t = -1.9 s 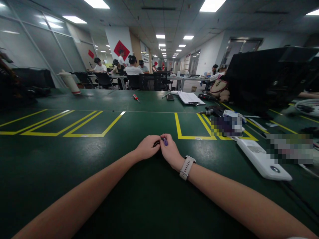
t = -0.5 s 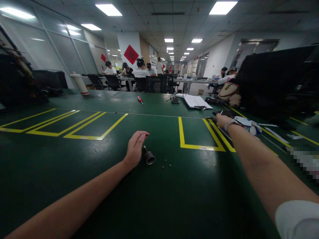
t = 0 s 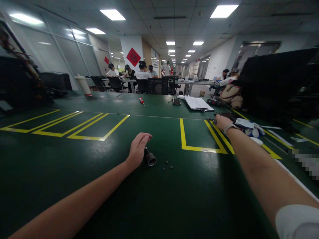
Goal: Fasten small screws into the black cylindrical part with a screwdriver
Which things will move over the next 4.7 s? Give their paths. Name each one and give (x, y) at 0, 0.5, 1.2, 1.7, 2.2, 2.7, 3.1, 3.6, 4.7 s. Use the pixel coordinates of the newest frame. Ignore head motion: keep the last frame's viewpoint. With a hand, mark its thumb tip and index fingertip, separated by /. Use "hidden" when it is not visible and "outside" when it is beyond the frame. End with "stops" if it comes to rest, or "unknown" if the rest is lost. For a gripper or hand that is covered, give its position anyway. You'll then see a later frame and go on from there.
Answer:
purple-handled screwdriver: hidden hidden (161, 131) (149, 157) (175, 146) (201, 140) (203, 138) (194, 144) (181, 172)
black cylindrical part: (213, 121) (207, 121) (142, 130) (134, 129) (152, 141) (162, 160) (161, 160) (160, 162) (158, 158)
left hand: (147, 136)/(152, 138) (149, 137)/(153, 138) (145, 133)/(145, 127) (139, 131)/(137, 126) (156, 145)/(156, 137) (163, 164)/(168, 157) (165, 166)/(166, 156) (166, 167)/(163, 162) (161, 160)/(160, 161)
right hand: (215, 123)/(215, 121) (208, 123)/(208, 120) (148, 134)/(151, 133) (147, 165)/(145, 162) (174, 151)/(171, 149) (199, 142)/(196, 141) (198, 141)/(196, 138) (188, 136)/(182, 142) (171, 166)/(171, 171)

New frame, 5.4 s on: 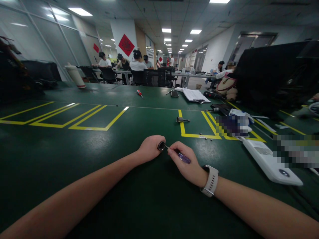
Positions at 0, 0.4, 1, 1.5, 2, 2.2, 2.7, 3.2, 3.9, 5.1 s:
purple-handled screwdriver: (179, 155) (180, 144) (182, 152) (179, 146) (179, 147) (179, 148) (180, 147) (184, 151) (179, 146) (185, 150)
right hand: (170, 153)/(168, 156) (174, 142)/(174, 145) (174, 148)/(169, 153) (180, 141)/(174, 145) (180, 142)/(176, 146) (180, 143)/(175, 147) (180, 144)/(174, 149) (178, 146)/(172, 152) (181, 141)/(176, 145) (179, 146)/(175, 153)

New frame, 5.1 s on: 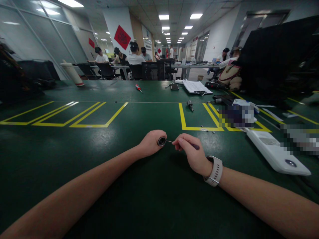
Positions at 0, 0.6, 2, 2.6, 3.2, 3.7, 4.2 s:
purple-handled screwdriver: (184, 144) (178, 140) (178, 141) (179, 141) (181, 141) (180, 144) (184, 145)
right hand: (178, 139)/(174, 147) (180, 135)/(176, 141) (179, 136)/(175, 142) (180, 135)/(177, 141) (181, 135)/(179, 142) (176, 138)/(171, 145) (177, 140)/(172, 148)

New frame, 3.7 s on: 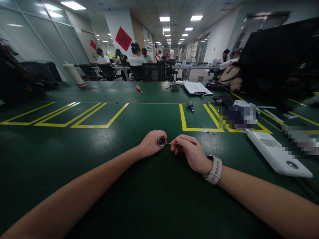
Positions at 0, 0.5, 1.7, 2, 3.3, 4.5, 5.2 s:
right hand: (176, 139)/(171, 145) (177, 140)/(173, 149) (176, 142)/(172, 151) (180, 136)/(177, 143) (181, 134)/(177, 142) (183, 133)/(183, 142) (178, 139)/(173, 148)

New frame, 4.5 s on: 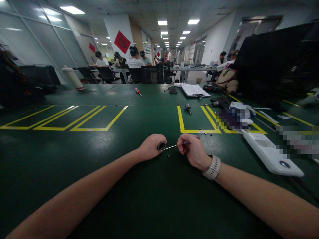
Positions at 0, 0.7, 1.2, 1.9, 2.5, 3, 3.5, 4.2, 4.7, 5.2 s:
purple-handled screwdriver: (181, 144) (182, 147) (178, 144) (178, 145) (179, 145) (182, 145) (181, 136) (162, 173) (201, 203) (208, 184)
black cylindrical part: (161, 146) (161, 145) (161, 146) (161, 147) (161, 147) (161, 145) (162, 148) (144, 127) (151, 144) (159, 159)
left hand: (163, 147)/(164, 148) (164, 146)/(163, 146) (163, 146)/(164, 148) (163, 147)/(163, 149) (163, 148)/(164, 149) (164, 147)/(164, 147) (169, 155)/(168, 150) (142, 118)/(146, 123) (159, 145)/(159, 139) (163, 164)/(164, 148)
right hand: (181, 136)/(180, 145) (176, 141)/(171, 150) (178, 137)/(175, 147) (177, 138)/(175, 147) (180, 137)/(179, 146) (182, 136)/(185, 144) (181, 133)/(181, 136) (156, 184)/(150, 172) (194, 212)/(176, 193) (198, 183)/(199, 202)

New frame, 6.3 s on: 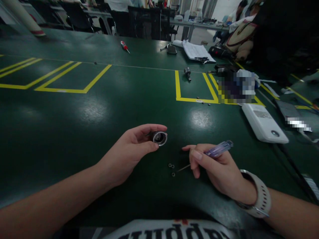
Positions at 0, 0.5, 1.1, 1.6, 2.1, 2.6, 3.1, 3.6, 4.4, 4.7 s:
purple-handled screwdriver: (209, 153) (199, 160) (202, 147) (202, 176) (199, 191) (212, 150) (207, 172) (202, 148) (204, 184) (204, 192)
black cylindrical part: (159, 138) (158, 137) (157, 138) (162, 142) (160, 146) (155, 135) (156, 131) (160, 135) (165, 144) (163, 147)
small metal nut: (173, 175) (168, 177) (163, 153) (164, 145) hidden hidden hidden hidden hidden hidden
small metal nut: (173, 167) (173, 167) (173, 167) (173, 167) (173, 167) (173, 167) (172, 167) (167, 157) (167, 142) hidden
left hand: (162, 145)/(166, 130) (162, 144)/(165, 128) (161, 143)/(164, 129) (165, 148)/(170, 134) (166, 146)/(169, 141) (162, 143)/(162, 127) (165, 143)/(161, 125) (166, 144)/(164, 126) (169, 147)/(170, 135) (167, 146)/(169, 138)
right hand: (193, 154)/(195, 170) (183, 163)/(180, 173) (192, 148)/(184, 149) (183, 170)/(170, 159) (181, 182)/(166, 168) (192, 146)/(193, 163) (180, 169)/(185, 184) (192, 139)/(188, 153) (182, 172)/(173, 168) (180, 175)/(170, 172)

